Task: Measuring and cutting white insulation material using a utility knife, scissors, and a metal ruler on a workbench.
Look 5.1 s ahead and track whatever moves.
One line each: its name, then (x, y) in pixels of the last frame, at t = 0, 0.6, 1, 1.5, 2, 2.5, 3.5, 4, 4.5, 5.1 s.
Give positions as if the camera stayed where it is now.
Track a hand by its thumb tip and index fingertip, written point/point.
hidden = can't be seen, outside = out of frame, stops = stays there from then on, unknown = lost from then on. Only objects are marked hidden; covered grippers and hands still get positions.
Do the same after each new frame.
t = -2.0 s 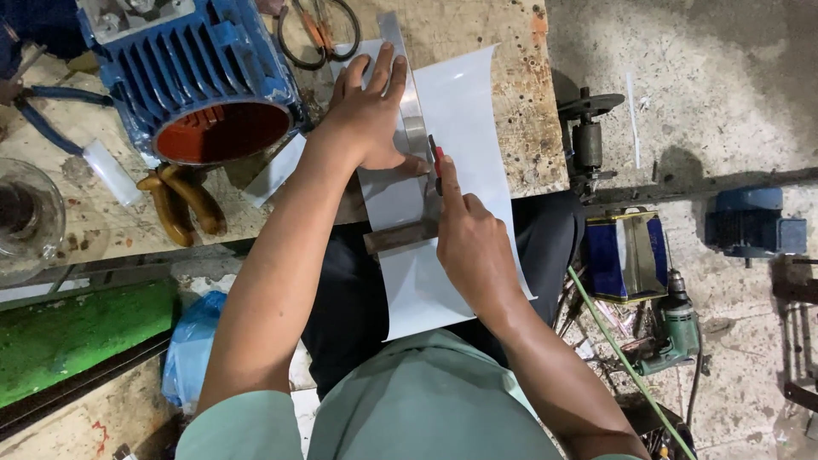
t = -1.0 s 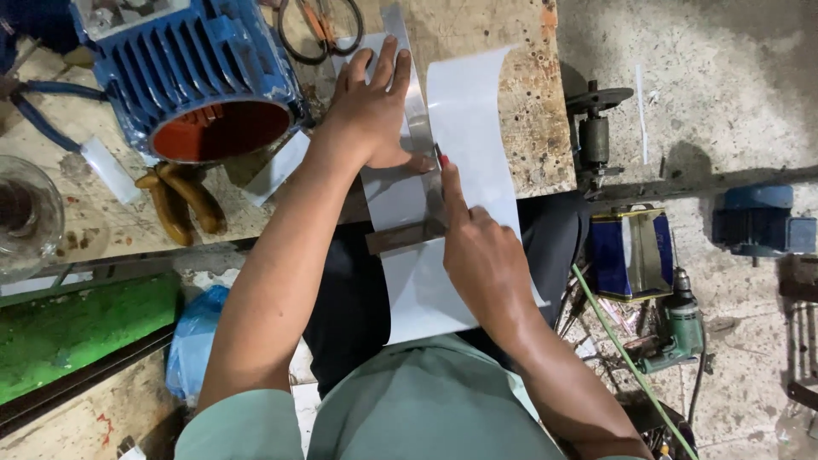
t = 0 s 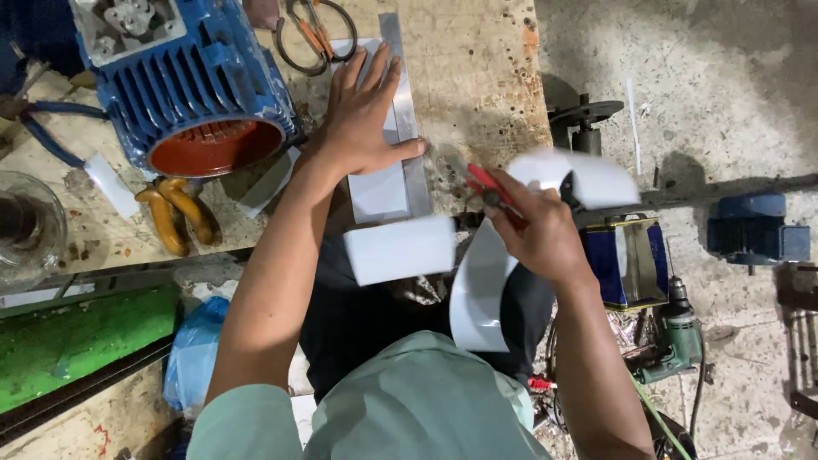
red utility knife: (492, 189) (412, 58) (382, 102) (363, 116) (371, 99) (372, 95) (374, 96) (377, 94) (387, 84) (400, 86)
metal try square ruler: (408, 132) (408, 132) (408, 132) (408, 132) (408, 132) (408, 132) (408, 132) (408, 132) (408, 132) (383, 38)
wide white insulation sheet: (380, 194) (380, 194) (380, 194) (380, 194) (372, 281) (150, 416) (95, 229) (77, 170) (6, 120) (6, 120)
long curled white insulation strip: (518, 204) (464, 90) (429, 123) (431, 106) (445, 92) (442, 69) (446, 70) (445, 72) (447, 68) (430, 142)
left hand: (427, 146)/(404, 65) (410, 151)/(406, 107) (355, 185)/(391, 184) (351, 342)/(343, 273) (358, 340)/(364, 340) (233, 400)/(246, 387) unknown
right hand: (492, 210)/(492, 171) (433, 115)/(429, 82) (395, 128)/(385, 98) (357, 165)/(377, 97) (390, 122)/(381, 87) (384, 118)/(380, 87) (387, 118)/(385, 79) (388, 119)/(388, 82) (393, 109)/(396, 80) (409, 104)/(409, 66)

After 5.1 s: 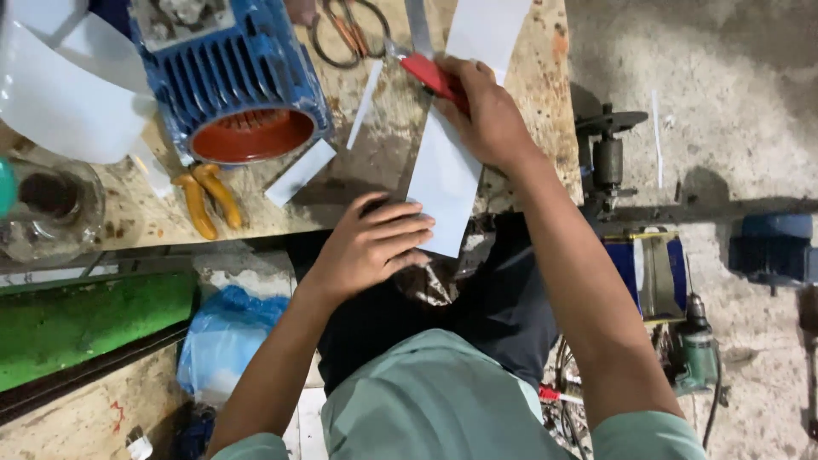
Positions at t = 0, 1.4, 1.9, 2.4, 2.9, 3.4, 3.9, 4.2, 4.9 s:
red utility knife: (432, 77) (461, 106) (456, 106) (449, 113) (479, 106) (438, 127) (452, 139) (459, 131) (491, 84)
metal try square ruler: (418, 28) (402, 106) (402, 106) (402, 106) (402, 106) (385, 98) (371, 95) stops
long curled white insulation strip: (458, 134) (521, 71) (531, 76) (535, 88) (561, 97) (540, 96) (555, 119) (561, 111) (571, 121)
small folded white insulation piece: (151, 169) (151, 169) (151, 169) (348, 206) (451, 139) (429, 173) (426, 161) (432, 157) (422, 158)
left hand: (427, 249)/(431, 234) (222, 201)/(222, 187) (206, 268)/(188, 215) (340, 231)/(301, 238) (440, 169)/(438, 152) (444, 184)/(436, 159) (433, 184)/(424, 150) (452, 185)/(434, 163) (423, 179)/(423, 147)
right hand: (439, 95)/(441, 57) (438, 130)/(474, 88) (424, 155)/(468, 96) (426, 139)/(473, 83) (464, 145)/(463, 121) (436, 153)/(448, 129) (440, 157)/(461, 129) (445, 156)/(464, 126) (485, 127)/(468, 108)

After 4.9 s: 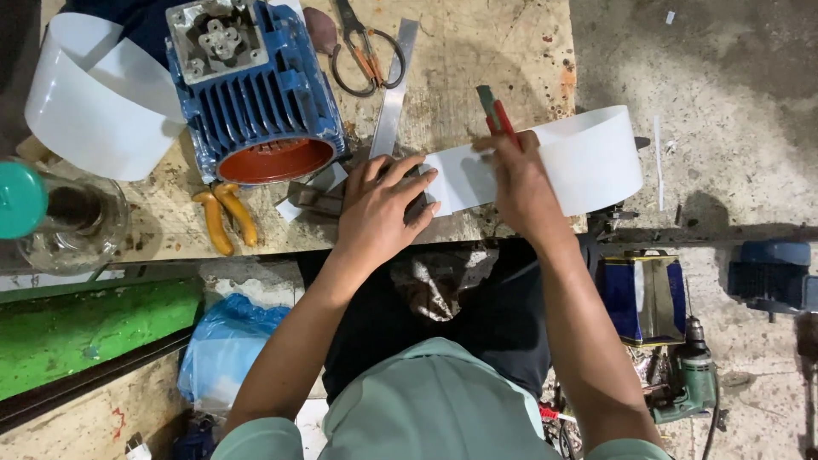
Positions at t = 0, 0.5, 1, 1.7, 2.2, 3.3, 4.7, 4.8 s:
red utility knife: (500, 123) (504, 137) (465, 157) stops
long curled white insulation strip: (575, 160) (569, 173) (555, 163) stops
left hand: (432, 207)/(433, 177) (439, 224)/(436, 188) (428, 207)/(422, 177) stops
right hand: (493, 161)/(477, 143) (457, 212)/(476, 158) (450, 210)/(439, 172) (446, 210)/(438, 170) stops

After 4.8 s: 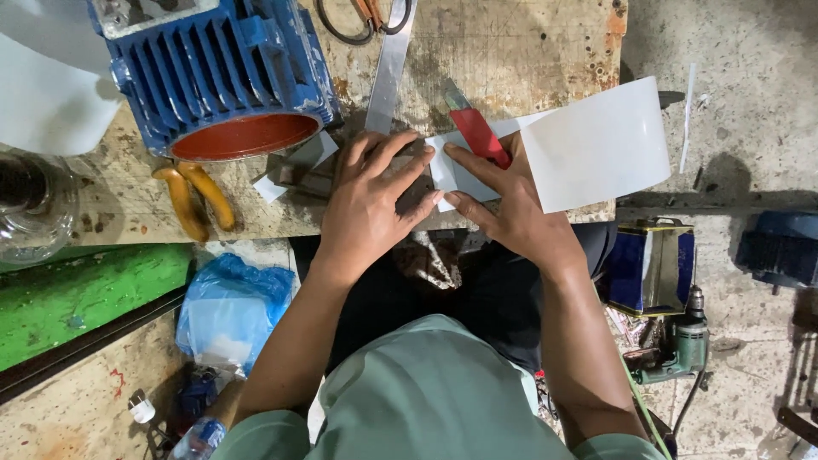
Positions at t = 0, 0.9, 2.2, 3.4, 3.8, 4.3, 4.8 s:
red utility knife: (477, 134) (478, 134) (476, 135) (476, 136) (501, 127) (542, 162) (485, 201)
long curled white insulation strip: (592, 144) (593, 143) (593, 141) (593, 140) (603, 140) (613, 154) (576, 162)
left hand: (438, 190)/(430, 155) (436, 191)/(430, 155) (436, 192)/(429, 156) (437, 194)/(435, 162) (440, 197)/(441, 174) (440, 203)/(437, 170) (439, 210)/(435, 172)
right hand: (451, 198)/(445, 143) (449, 194)/(445, 141) (450, 196)/(446, 145) (448, 198)/(446, 148) (459, 200)/(472, 129) (583, 180)/(554, 119) (476, 197)/(475, 153)

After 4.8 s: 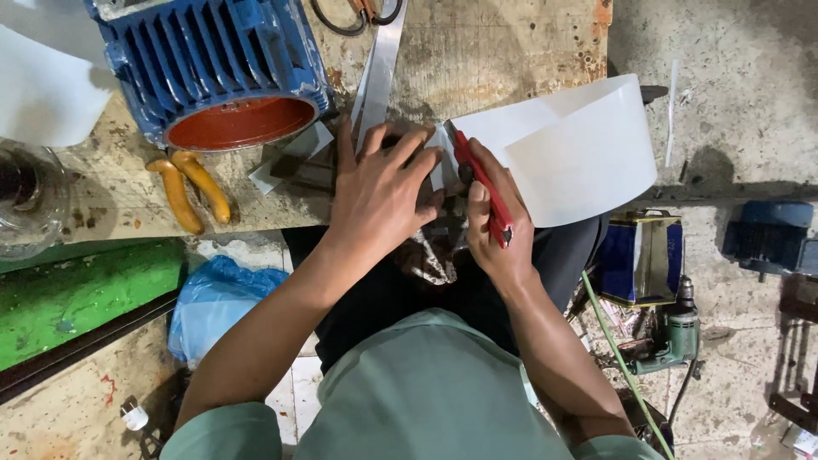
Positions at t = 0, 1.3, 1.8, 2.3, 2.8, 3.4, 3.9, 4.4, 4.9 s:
red utility knife: (482, 185) (481, 250) (488, 272) (613, 116) (553, 120) (562, 105) (546, 121) (535, 127) (533, 126)
long curled white insulation strip: (569, 147) (503, 124) (497, 125) (582, 126) (606, 102) (644, 126) (625, 143) (619, 123) (612, 120)
small folded white insulation piece: (440, 160) (441, 172) (440, 172) (442, 165) (441, 163) (460, 151) (466, 141) (460, 152) (459, 152)
left hand: (436, 199)/(431, 160) (429, 203)/(438, 156) (448, 191)/(433, 154) (443, 191)/(438, 160) (433, 184)/(443, 151) (468, 227)/(476, 176) (463, 208)/(467, 149) (447, 194)/(457, 155) (446, 195)/(457, 156)
right hand: (473, 181)/(471, 138) (479, 252)/(475, 211) (473, 291)/(480, 251) (588, 109)/(611, 84) (505, 140)/(541, 105) (481, 122)/(548, 89) (473, 159)/(528, 105) (467, 173)/(516, 111) (466, 177)/(515, 110)

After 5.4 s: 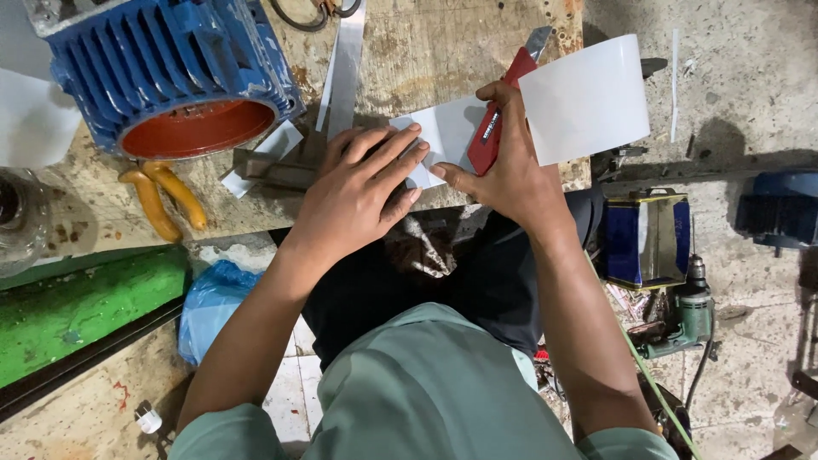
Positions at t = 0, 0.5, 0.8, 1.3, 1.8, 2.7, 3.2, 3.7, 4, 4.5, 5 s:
red utility knife: (500, 111) (502, 113) (501, 115) (644, 176) (656, 114) (693, 86) (519, 172) (471, 173) (467, 175) (465, 194) (481, 247)
long curled white insulation strip: (580, 100) (583, 102) (582, 102) (591, 104) (589, 108) (595, 103) (572, 117) (531, 114) (530, 115) (525, 127) (531, 158)
left hand: (417, 189)/(425, 147) (427, 156)/(424, 137) (425, 159)/(422, 140) (433, 170)/(423, 140) (432, 172)/(421, 135) (432, 171)/(420, 139) (435, 171)/(422, 146) (430, 170)/(424, 132) (420, 170)/(424, 129) (419, 173)/(423, 128) (440, 170)/(423, 129)
right hand: (435, 166)/(476, 98) (436, 167)/(477, 100) (435, 174)/(477, 102) (554, 182)/(669, 96) (646, 97)/(688, 57) (689, 72)/(703, 26) (504, 165)/(510, 168) (463, 178)/(472, 186) (452, 172)/(462, 171) (453, 196)/(460, 199) (471, 244)/(473, 249)

